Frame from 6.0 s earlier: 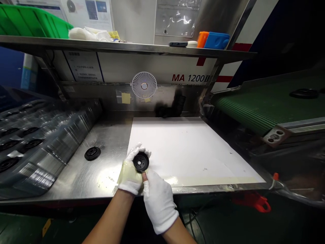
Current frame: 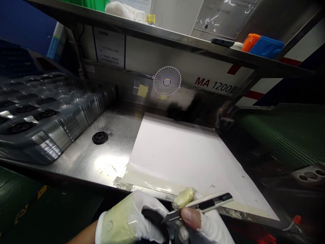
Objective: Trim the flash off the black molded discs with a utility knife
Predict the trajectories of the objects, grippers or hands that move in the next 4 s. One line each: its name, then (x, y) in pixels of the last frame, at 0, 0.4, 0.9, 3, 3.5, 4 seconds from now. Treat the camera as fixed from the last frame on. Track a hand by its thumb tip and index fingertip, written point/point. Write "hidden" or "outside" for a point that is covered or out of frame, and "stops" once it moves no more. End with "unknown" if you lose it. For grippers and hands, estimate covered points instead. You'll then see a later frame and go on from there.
utility knife: (199, 207) (195, 208) hidden (198, 216) (201, 218) (198, 216)
black molded disc: (155, 226) (155, 228) (150, 222) (149, 216) (150, 213) (148, 213)
left hand: outside/(185, 239) outside/(184, 242) (159, 222)/(173, 214) (153, 182)/(165, 223) (153, 180)/(165, 223) (152, 181)/(165, 218)

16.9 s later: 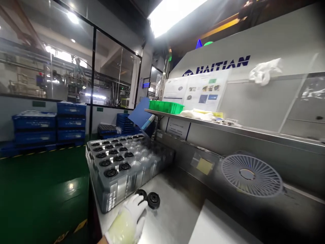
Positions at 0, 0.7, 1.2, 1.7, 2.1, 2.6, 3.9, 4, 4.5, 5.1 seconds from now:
left hand: (146, 216)/(150, 207) outside outside outside outside outside outside outside outside outside

